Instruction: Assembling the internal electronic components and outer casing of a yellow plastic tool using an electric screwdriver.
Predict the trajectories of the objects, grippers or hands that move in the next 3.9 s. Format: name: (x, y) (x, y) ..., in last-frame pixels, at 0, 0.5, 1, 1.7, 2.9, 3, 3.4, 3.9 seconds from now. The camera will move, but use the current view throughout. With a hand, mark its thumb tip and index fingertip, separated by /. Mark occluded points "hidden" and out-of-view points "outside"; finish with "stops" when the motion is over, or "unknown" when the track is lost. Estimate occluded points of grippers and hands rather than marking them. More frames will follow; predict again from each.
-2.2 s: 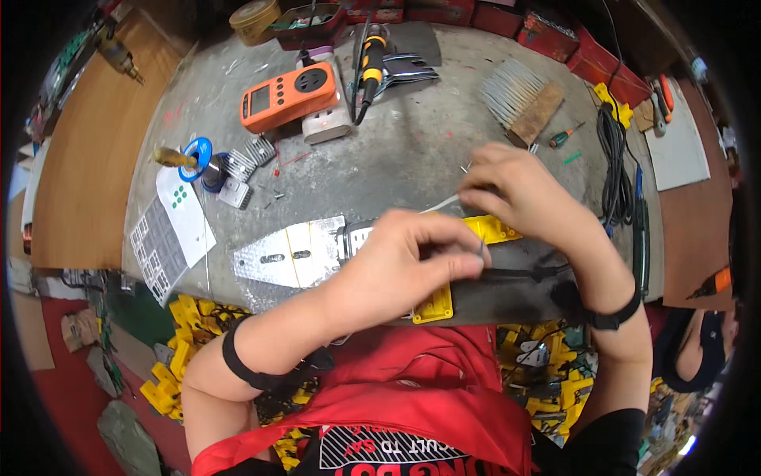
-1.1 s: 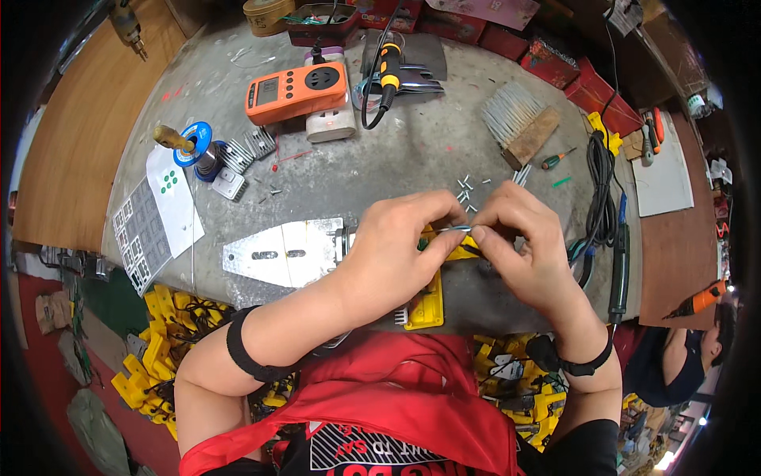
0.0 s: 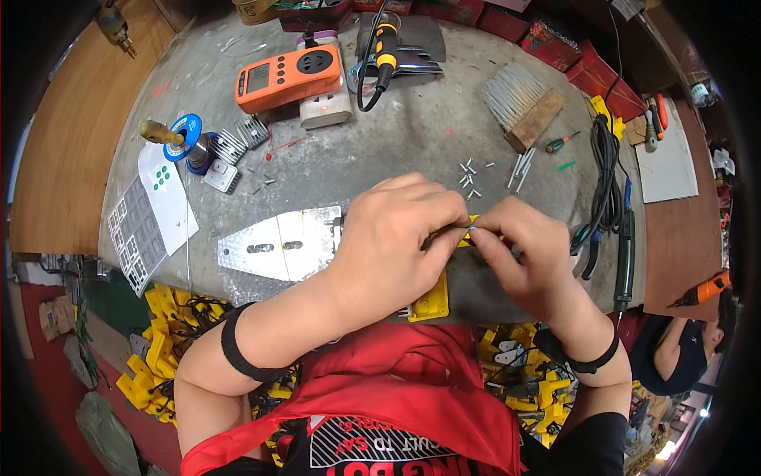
yellow tool body with metal heating plate: (334, 236) (334, 236) (334, 236) (334, 236) (370, 239) stops
left hand: (450, 231)/(455, 224) (450, 239)/(456, 232) (452, 238)/(457, 230) (424, 240)/(421, 231) (354, 253)/(346, 204) (359, 257)/(348, 204) (362, 267)/(351, 205) (365, 267)/(352, 204)
right hand: (475, 234)/(485, 221) (474, 244)/(486, 226) (476, 241)/(483, 239) (451, 234)/(451, 261) (436, 261)/(445, 262) (434, 262)/(443, 263) (431, 262)/(442, 264) (427, 265)/(437, 264)

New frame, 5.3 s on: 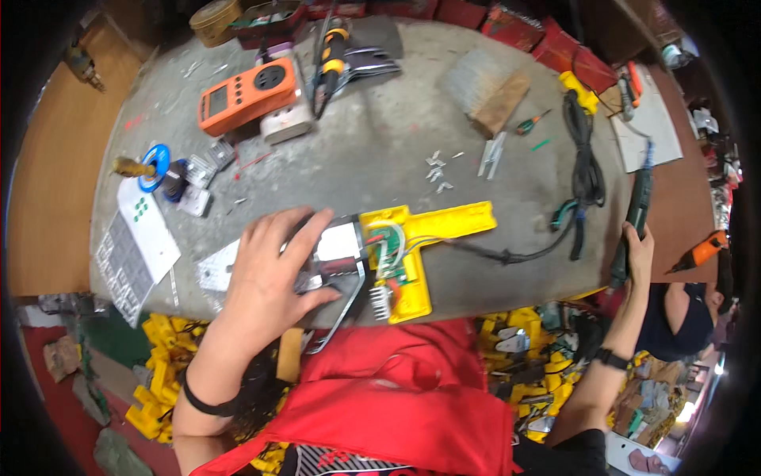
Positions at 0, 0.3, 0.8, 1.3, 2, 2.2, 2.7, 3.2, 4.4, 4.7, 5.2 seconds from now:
dark green electric screwdriver: (635, 220) (618, 245) (524, 254) (490, 257) (645, 186) (621, 191) (621, 211) stops
left hand: (324, 296)/(328, 216) (320, 281)/(332, 217) (327, 274)/(341, 214) (327, 274)/(343, 215) (326, 298)/(331, 244) (378, 337)/(388, 296) (398, 314)/(404, 284) (404, 320)/(409, 289) (400, 304)/(402, 276) (394, 304)/(400, 270) (408, 302)/(446, 242)
right hand: (623, 225)/(627, 216) (675, 253)/(646, 157) (584, 272)/(474, 150) (480, 298)/(437, 190) (636, 191)/(646, 177) (622, 213)/(636, 198) (385, 244)/(384, 231) (378, 238)/(383, 228) (532, 275)/(526, 254) (517, 259)/(516, 242) (502, 258)/(498, 246)

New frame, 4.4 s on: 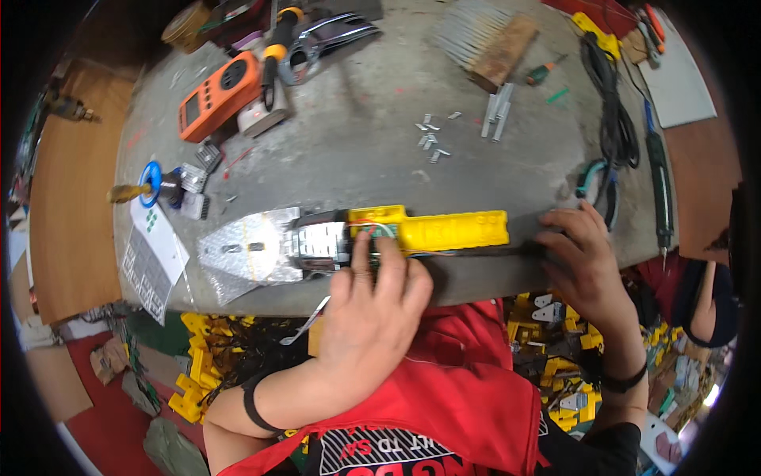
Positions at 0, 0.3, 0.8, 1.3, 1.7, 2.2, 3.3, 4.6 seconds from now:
yellow tool body with metal heating plate: (326, 240) (325, 241) (325, 241) (329, 239) (433, 234) (331, 233) (328, 250) (301, 254)
yellow plastic casing cover: (597, 33) (597, 33) (597, 33) (597, 33) (592, 54) (675, 147) (436, 244) (453, 232)
left hand: (402, 291)/(403, 261) (393, 293)/(395, 258) (415, 287)/(449, 223) (425, 291)/(442, 242) (409, 299)/(429, 249) (417, 277)/(448, 227) (337, 342)/(340, 316) (340, 318)/(331, 273)
right hand: (557, 257)/(549, 233) (537, 240)/(536, 221) (521, 237)/(517, 223) (635, 50)/(628, 39) (611, 73)/(609, 57) (656, 146)/(636, 137) (455, 246)/(444, 212) (347, 259)/(347, 184)

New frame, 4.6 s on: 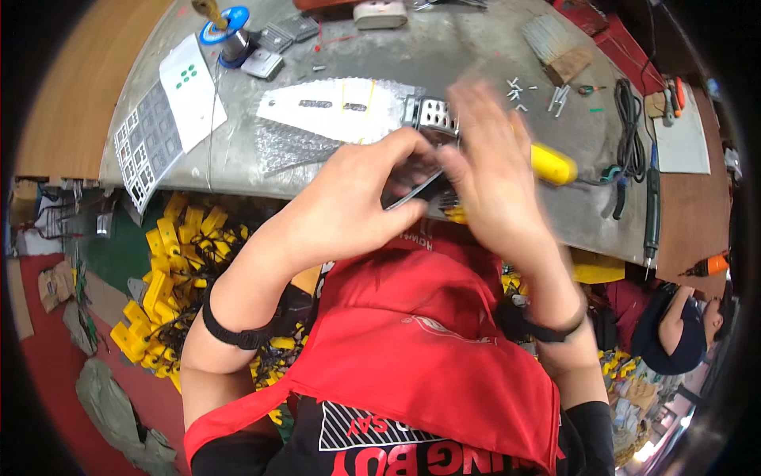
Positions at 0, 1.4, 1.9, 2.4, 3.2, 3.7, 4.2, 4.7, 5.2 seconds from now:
yellow tool body with metal heating plate: (433, 117) (479, 123) (479, 123) (442, 131) (438, 125) (464, 117) (473, 111) (455, 93) (455, 93)
yellow plastic casing cover: (537, 162) (485, 158) (485, 158) (472, 164) (494, 153) (500, 151) (502, 147) (525, 175) (525, 175)
long silver bolt: hidden (542, 84) (542, 84) (542, 84) (542, 84) (542, 84) (555, 118) (571, 181) (530, 173)
left hand: (420, 213)/(429, 160) (491, 114)/(495, 107) (482, 101)/(489, 97) (473, 100)/(483, 97) (441, 235)/(455, 216) (458, 157)/(471, 131) (460, 112)/(474, 95) (542, 173)/(555, 137) (518, 130)/(550, 124)
right hand: (460, 146)/(475, 87) (567, 156)/(560, 158) (566, 162)/(565, 163) (554, 182)/(562, 174) (497, 242)/(512, 232) (560, 111)/(562, 107) (565, 121)/(570, 115) (564, 175)/(570, 156) (539, 184)/(544, 179)

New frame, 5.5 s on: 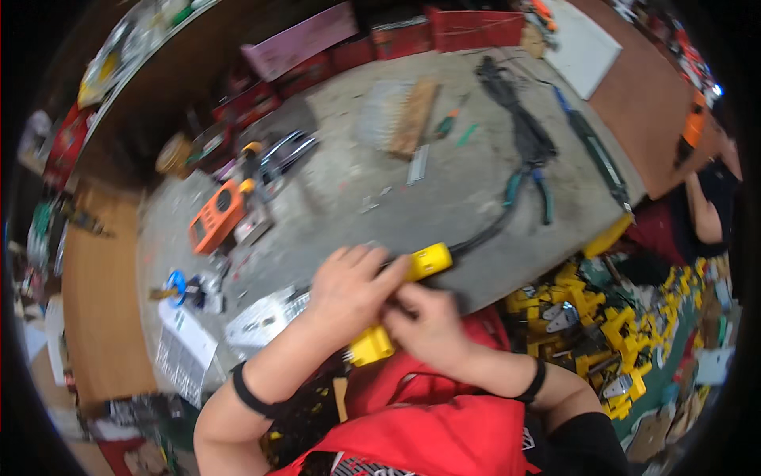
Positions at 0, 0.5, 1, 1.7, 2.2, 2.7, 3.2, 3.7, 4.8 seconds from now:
yellow tool body with metal heating plate: (307, 303) (310, 305) (316, 305) (320, 306) (322, 307) (298, 296) (308, 297) (306, 297) (303, 301)
dark green electric screwdriver: (597, 155) (597, 148) (489, 185) (403, 233) (413, 260) (468, 233) (288, 400) (313, 389) (391, 355)
yellow plastic casing cover: (398, 280) (386, 291) (399, 282) (355, 284) (354, 286) (361, 300) (361, 292) stops
left hand: (388, 288)/(407, 261) (393, 285)/(382, 262) (412, 289)/(408, 265) (420, 289)/(415, 267) (415, 285)/(410, 266) (363, 339)/(373, 306) (351, 334)/(371, 315) (349, 335)/(369, 317) (349, 351)/(367, 325)
right hand: (386, 308)/(389, 299) (609, 176)/(616, 150) (520, 164)/(467, 108) (475, 247)/(428, 186) (496, 288)/(446, 208) (522, 203)/(453, 145) (326, 453)/(288, 346) (337, 433)/(299, 300) (470, 435)/(392, 343)

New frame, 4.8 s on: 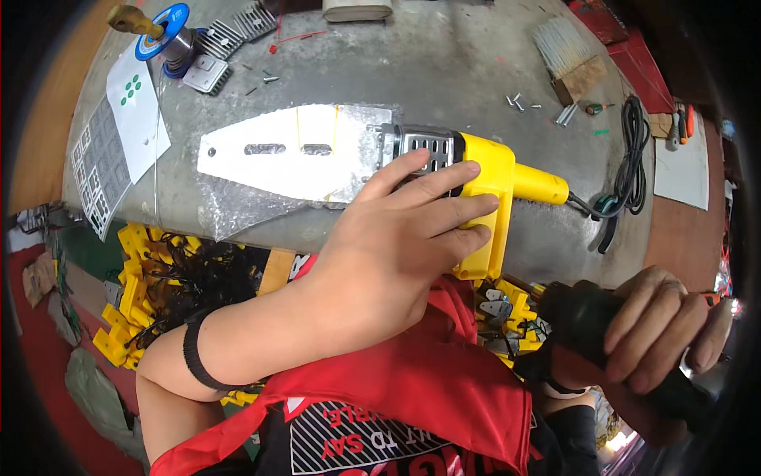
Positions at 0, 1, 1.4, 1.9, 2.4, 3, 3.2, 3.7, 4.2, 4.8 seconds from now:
yellow tool body with metal heating plate: (426, 151) (431, 168) (433, 168) (446, 159) (430, 170) (438, 169) (434, 167) (361, 159) (376, 157) (369, 162)
dark green electric screwdriver: (630, 347) (606, 206) (591, 205) (600, 213) (596, 241) (593, 238) (593, 238) (685, 146) (682, 158) (715, 200)
yellow plastic casing cover: (497, 190) (488, 199) (485, 199) (491, 191) (487, 198) (491, 196) (489, 194) (494, 196) (499, 216) (489, 213)
left hand: (416, 256)/(478, 240) (416, 228)/(435, 146) (416, 225)/(433, 139) (435, 227)/(437, 145) (427, 221)/(431, 136) (431, 221)/(440, 135) (428, 220)/(436, 133) (493, 199)/(486, 126) (504, 203)/(484, 146) (498, 202)/(469, 157)
right hand: (640, 433)/(694, 358) (652, 204)/(638, 180) (642, 204)/(627, 182) (650, 213)/(635, 189) (646, 244)/(632, 214) stops

